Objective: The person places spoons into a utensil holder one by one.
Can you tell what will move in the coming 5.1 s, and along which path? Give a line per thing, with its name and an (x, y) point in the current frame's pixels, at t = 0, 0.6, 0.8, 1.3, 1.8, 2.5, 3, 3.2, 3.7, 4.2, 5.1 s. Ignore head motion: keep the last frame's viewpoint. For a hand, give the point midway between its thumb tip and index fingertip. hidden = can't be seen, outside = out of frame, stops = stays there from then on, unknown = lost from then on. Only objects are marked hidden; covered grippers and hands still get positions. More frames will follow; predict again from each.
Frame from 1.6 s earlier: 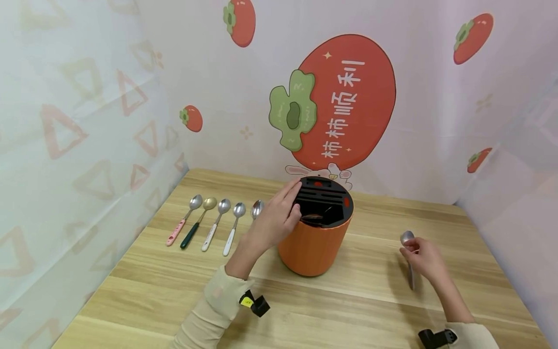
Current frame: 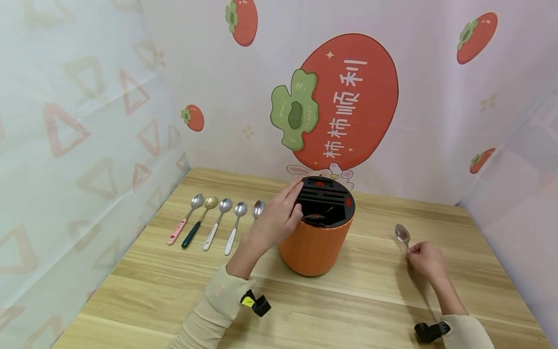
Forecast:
all-steel spoon: (411, 256) (405, 241) (402, 235) (395, 226) (389, 220) (379, 206) (374, 195) (372, 189) (364, 182) (349, 192) hidden
right hand: (408, 257) (402, 242) (399, 237) (392, 226) (386, 220) (376, 208) (370, 196) (369, 191) (361, 184) (346, 194) (348, 205)

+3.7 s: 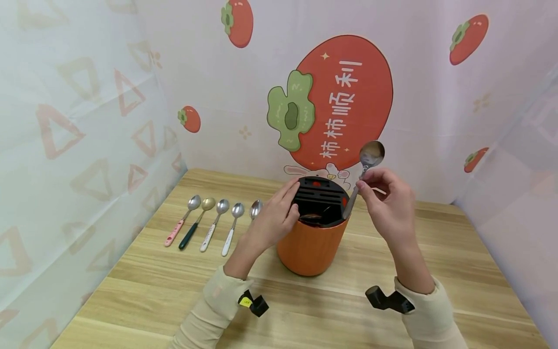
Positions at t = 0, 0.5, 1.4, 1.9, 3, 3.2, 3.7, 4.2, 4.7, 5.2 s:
all-steel spoon: (360, 181) (345, 191) hidden hidden hidden hidden hidden hidden hidden hidden
spoon with black patterned handle: (254, 217) (254, 217) (254, 217) (254, 217) (254, 217) (254, 217) (254, 217) (251, 233) stops
right hand: (356, 183) (342, 193) (344, 205) (342, 187) (333, 188) stops

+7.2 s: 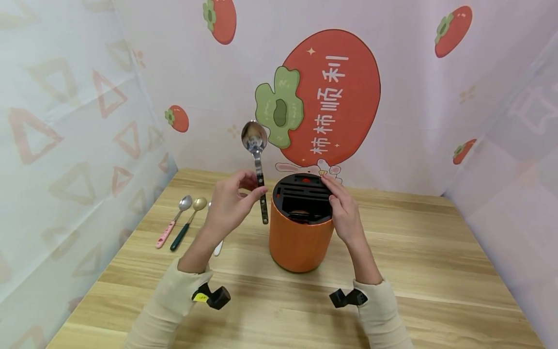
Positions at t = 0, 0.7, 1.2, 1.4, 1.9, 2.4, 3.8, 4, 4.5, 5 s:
spoon with black patterned handle: (260, 174) (284, 164) (288, 186) (286, 190) hidden hidden hidden hidden hidden hidden
spoon with plain white handle: (218, 248) (218, 248) (218, 248) (218, 248) (218, 248) hidden (226, 228) (227, 229) (230, 221) (241, 211)
left hand: (259, 187) (285, 175) (286, 190) (284, 193) (279, 194) (251, 200) (219, 238) (220, 238) (225, 233) (236, 221)

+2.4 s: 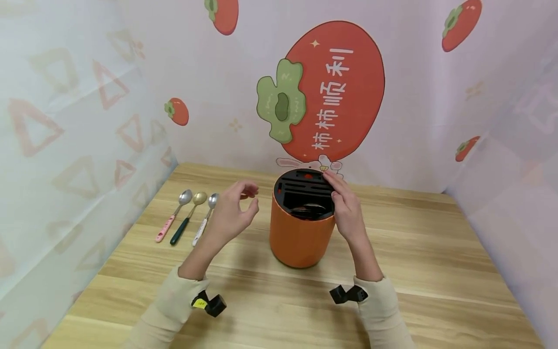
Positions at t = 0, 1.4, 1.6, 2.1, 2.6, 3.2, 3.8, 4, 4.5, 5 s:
spoon with plain white handle: hidden (226, 224) (227, 225) (231, 217) (242, 207) (254, 200) (267, 182) (274, 173) (290, 170) (293, 188)
left hand: (253, 196) (219, 234) (220, 234) (225, 229) (236, 217) (251, 211) (265, 196) (272, 187) (287, 182) (290, 191)

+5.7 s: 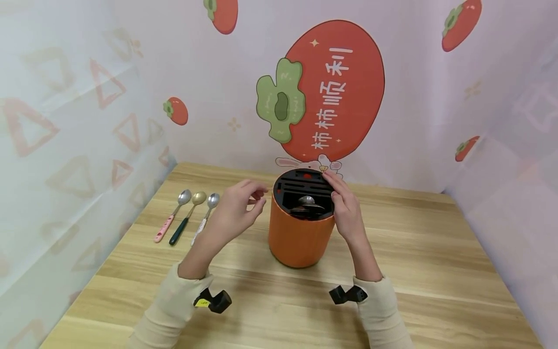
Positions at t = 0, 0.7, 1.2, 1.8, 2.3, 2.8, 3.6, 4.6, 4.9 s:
spoon with white patterned handle: (205, 219) (207, 218) (207, 217) (207, 217) (210, 223) (223, 213) (237, 204) (261, 184) (275, 172)
left hand: (261, 197) (219, 210) (198, 220) (199, 226) (201, 230) (217, 218) (232, 211) (257, 194) (270, 184)

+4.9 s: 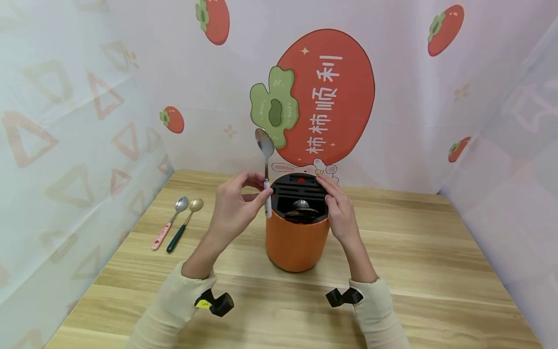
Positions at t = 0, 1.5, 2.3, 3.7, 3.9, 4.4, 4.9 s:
spoon with white patterned handle: (267, 176) (304, 202) stops
left hand: (264, 188) (271, 194) (246, 206) (187, 222) (183, 223) (176, 232) (180, 235)

